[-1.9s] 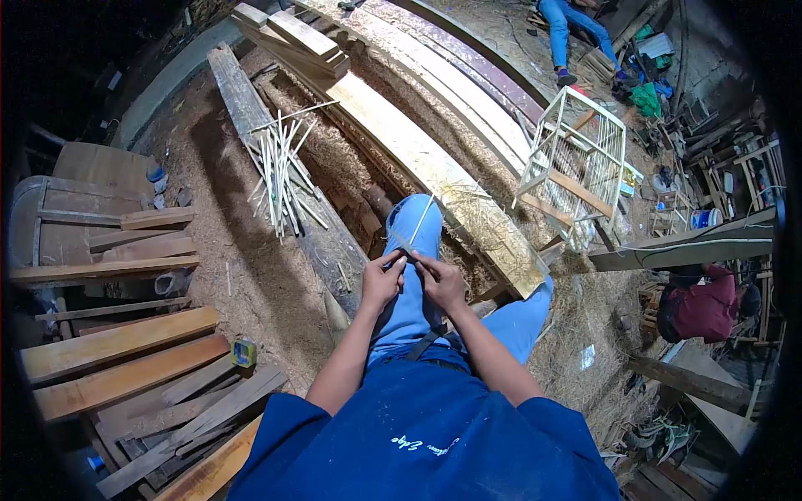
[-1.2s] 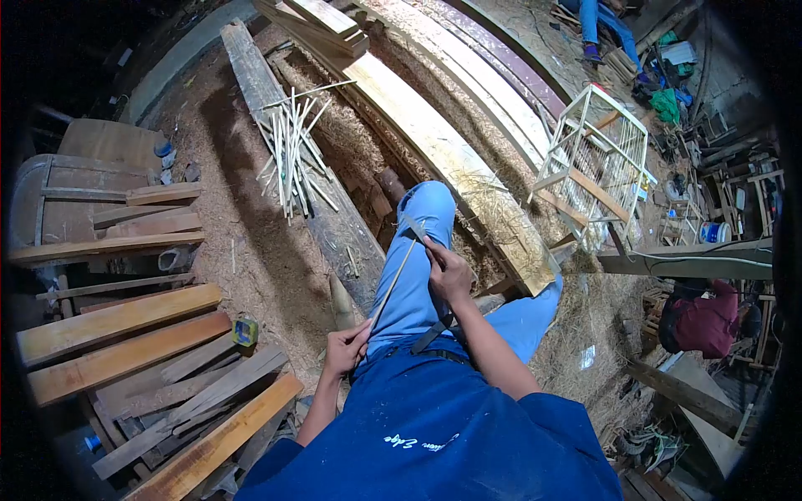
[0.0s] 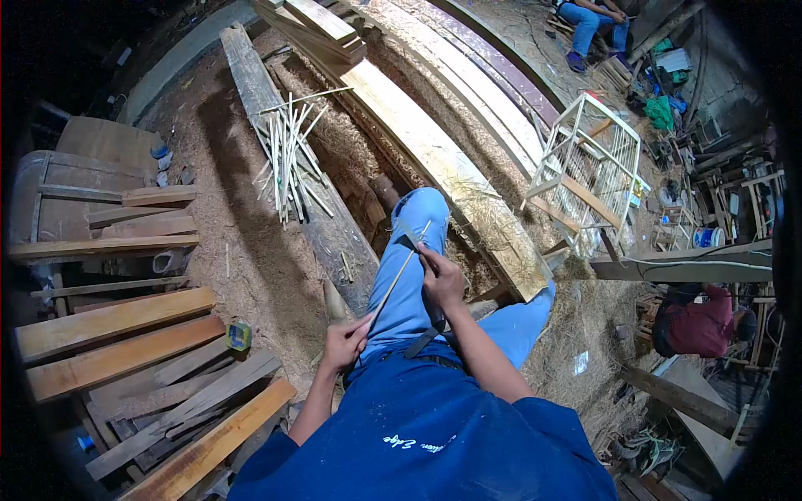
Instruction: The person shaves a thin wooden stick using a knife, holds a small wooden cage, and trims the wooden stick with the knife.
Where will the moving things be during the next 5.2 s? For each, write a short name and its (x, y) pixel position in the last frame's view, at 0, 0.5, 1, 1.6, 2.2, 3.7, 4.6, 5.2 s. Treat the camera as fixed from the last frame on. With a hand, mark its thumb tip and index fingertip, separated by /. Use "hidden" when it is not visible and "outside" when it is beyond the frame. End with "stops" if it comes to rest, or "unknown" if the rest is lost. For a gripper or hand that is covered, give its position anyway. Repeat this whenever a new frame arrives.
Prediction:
thin wooden stick: (400, 273) (395, 274) (430, 225) (391, 283) (433, 220) (429, 228) (398, 269) (423, 239)
knife with dark handle: (420, 252) (440, 238) (425, 255) (431, 236) (422, 256) (421, 260) (416, 252) (423, 256)
left hand: (368, 326)/(372, 315) (365, 317)/(371, 310) (408, 267)/(409, 258) (360, 336)/(364, 327) (413, 254)/(413, 256) (408, 265)/(408, 263) (367, 322)/(369, 317) (393, 283)/(397, 277)
right hand: (421, 261)/(418, 246) (441, 243)/(441, 229) (426, 265)/(424, 250) (432, 245)/(432, 231) (424, 265)/(422, 251) stops

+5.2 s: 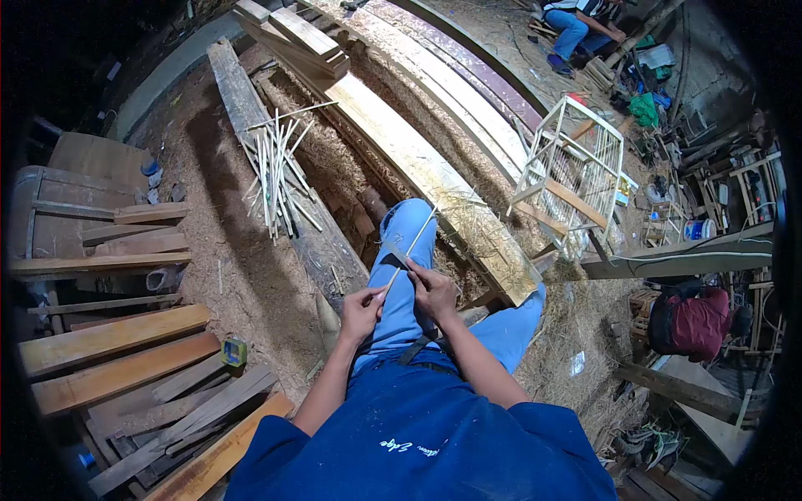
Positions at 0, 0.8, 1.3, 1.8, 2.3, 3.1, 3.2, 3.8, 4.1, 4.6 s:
thin wooden stick: (410, 249) (405, 249) (408, 244) (372, 310) (419, 238) (403, 254) (400, 260) (376, 304) (367, 320) (406, 266)
knife with dark handle: (411, 267) (416, 258) (407, 268) (409, 261) (415, 266) (398, 273) (399, 271) (404, 266) (419, 255) (453, 228)
left hand: (383, 294)/(387, 288) (381, 294)/(384, 288) (384, 291)/(385, 284) (345, 363)/(346, 356) (406, 274)/(406, 264) (376, 310)/(377, 301) (374, 314)/(375, 305) (348, 356)/(350, 346) (335, 372)/(338, 363) (354, 336)/(358, 321)
right hand: (411, 275)/(410, 260) (419, 266)/(418, 254) (409, 276)/(407, 262) (411, 270)/(412, 256) (417, 280)/(414, 258) (405, 288)/(397, 271) (406, 287)/(397, 269) (411, 282)/(404, 264) (421, 269)/(418, 250) (441, 231)/(430, 237)

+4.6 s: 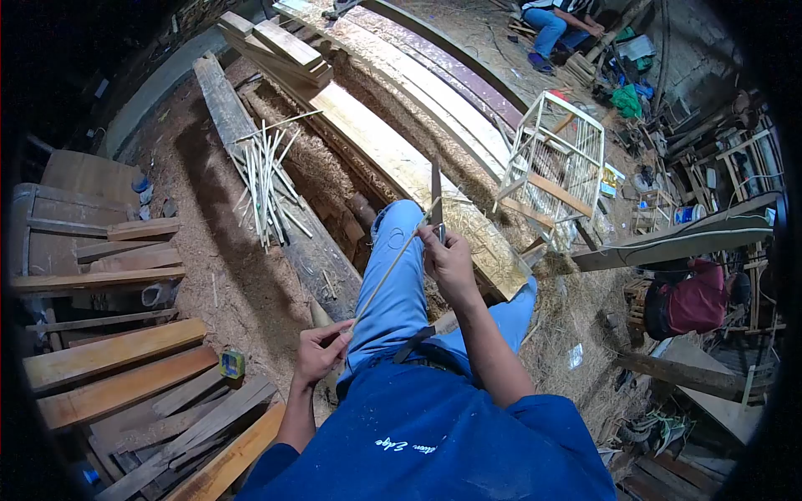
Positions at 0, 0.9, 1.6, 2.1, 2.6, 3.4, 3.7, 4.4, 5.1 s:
thin wooden stick: (393, 263) (431, 245) (458, 256) (463, 281) (466, 289) (417, 290) (408, 253) (404, 242) (376, 306)
knife with dark handle: (437, 223) (474, 232) (432, 316) (447, 325) (433, 335) (525, 271) (471, 245) (398, 275) (402, 264)
left hand: (347, 334)/(351, 320) (390, 302)/(396, 307) (406, 306)/(410, 304) (403, 328)/(406, 333) (400, 336)/(401, 329) (353, 334)/(354, 328) (382, 293)/(384, 285) (387, 286)/(390, 277) (349, 354)/(353, 344)
right hand: (425, 226)/(415, 234) (492, 227)/(453, 230) (434, 316)/(412, 296) (446, 328)/(428, 314) (437, 335)/(413, 334) (524, 274)/(507, 258) (465, 251)/(462, 247) (405, 289)/(399, 271) (406, 274)/(403, 257)

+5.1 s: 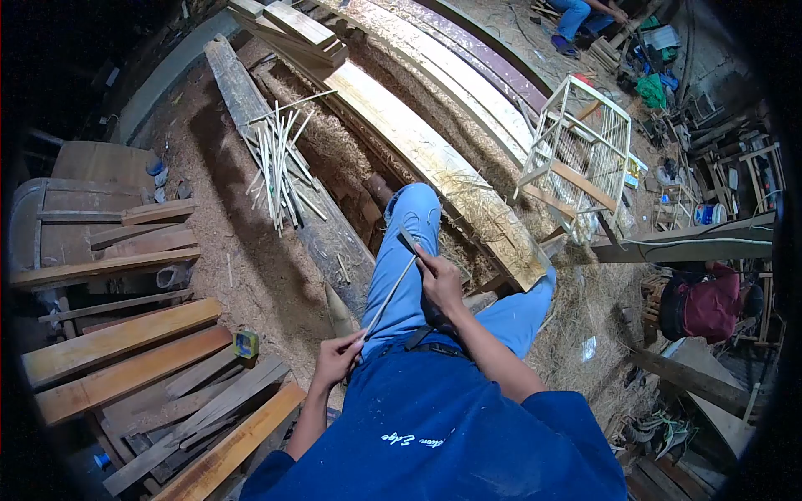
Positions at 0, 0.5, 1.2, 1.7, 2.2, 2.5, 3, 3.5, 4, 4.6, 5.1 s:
thin wooden stick: (390, 294) (423, 226) (389, 283) (414, 227) (405, 235) (392, 270) (384, 281) (422, 270) (418, 232) (419, 225) (420, 225)
knife with dark handle: (417, 252) (417, 255) (419, 244) (412, 264) (404, 264) (409, 261) (435, 242) (471, 219) (417, 264) (405, 262) (408, 264)
left hand: (360, 342)/(364, 332) (405, 265)/(407, 257) (367, 326)/(369, 318) (396, 268)/(396, 261) (387, 285)/(386, 278) (372, 319)/(373, 312) (355, 332)/(357, 324) (381, 310)/(386, 306) (392, 277)/(400, 277) (396, 264)/(400, 266) (397, 266)/(401, 278)
right hand: (421, 262)/(418, 245) (419, 262)/(414, 245) (421, 254)/(420, 237) (416, 272)/(410, 255) (412, 281)/(400, 258) (413, 272)/(406, 253) (430, 246)/(436, 228) (462, 216)/(458, 212) (418, 273)/(415, 258) stops

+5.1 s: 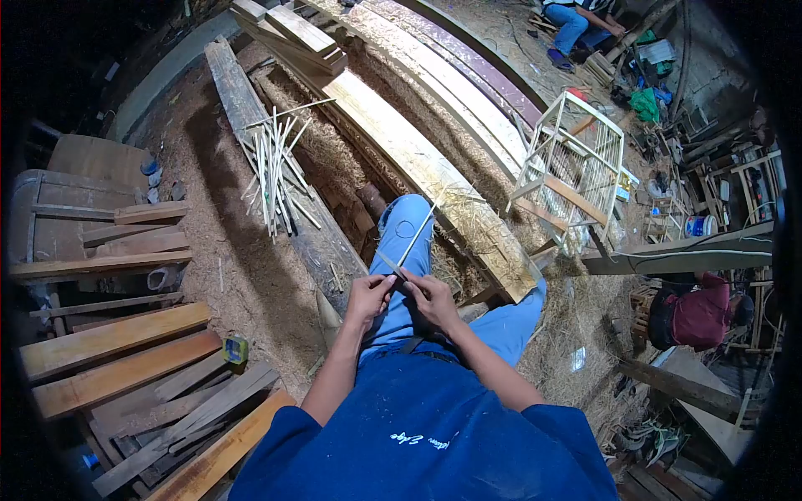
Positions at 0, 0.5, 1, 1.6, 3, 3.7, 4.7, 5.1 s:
thin wooden stick: (415, 237) (416, 237) (413, 234) (417, 240) (418, 230) (416, 235) (414, 255) (412, 231)
knife with dark handle: (402, 274) (406, 278) (414, 277) (411, 289) (412, 255) (410, 272) (449, 238) (416, 252)
left hand: (391, 276)/(395, 288) (388, 272)/(395, 288) (387, 273)/(394, 289) (392, 283)/(401, 292) (395, 267)/(408, 276) (399, 272)/(402, 282) (399, 297)/(401, 306) (398, 275)/(403, 285)
right hand: (409, 286)/(403, 270) (409, 284)/(420, 280) (412, 291)/(422, 284) (419, 301)/(424, 298) (412, 269)/(421, 266) (411, 283)/(422, 283) (451, 250)/(455, 253) (422, 265)/(425, 262)

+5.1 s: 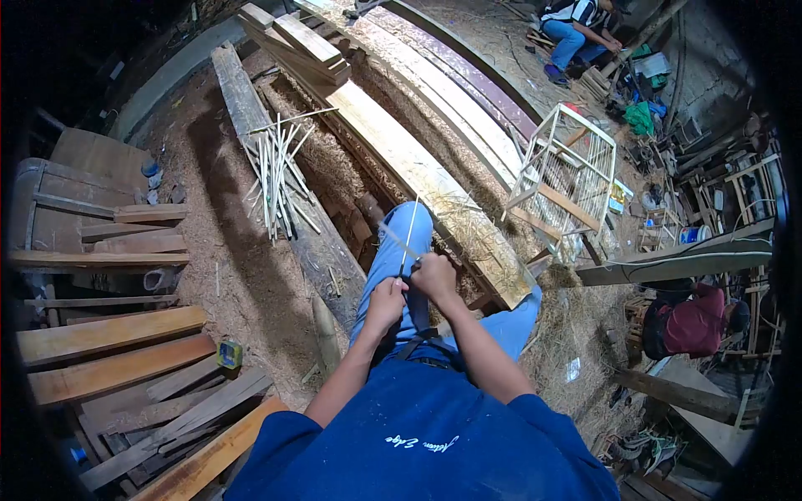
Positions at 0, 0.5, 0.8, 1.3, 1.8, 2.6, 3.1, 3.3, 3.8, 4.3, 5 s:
thin wooden stick: (410, 235) (410, 237) (411, 237) (399, 267) (415, 230) (407, 244) (365, 270) (379, 248) (453, 225) (523, 220) (576, 197)
knife with dark handle: (414, 256) (411, 271) (410, 272) (431, 256) (413, 265) (408, 278) (459, 238) (447, 223) (497, 218) (570, 256) (584, 300)
left hand: (396, 278)/(401, 288) (397, 274)/(406, 285) (394, 275)/(402, 287) (377, 319)/(382, 331) (399, 271)/(411, 280) (386, 292)/(391, 304) (343, 331)/(357, 343) (352, 313)/(367, 327) (390, 296)/(401, 301) (493, 261)/(495, 260) (571, 217)/(567, 219)
right hand: (420, 268)/(422, 266) (415, 283)/(419, 280) (411, 285)/(419, 282) (434, 271)/(436, 273) (419, 279)/(424, 277) (416, 286)/(419, 283) (448, 241)/(450, 249) (429, 220)/(420, 234) (465, 208)/(458, 218) (558, 240)/(541, 239) (578, 288)/(564, 287)

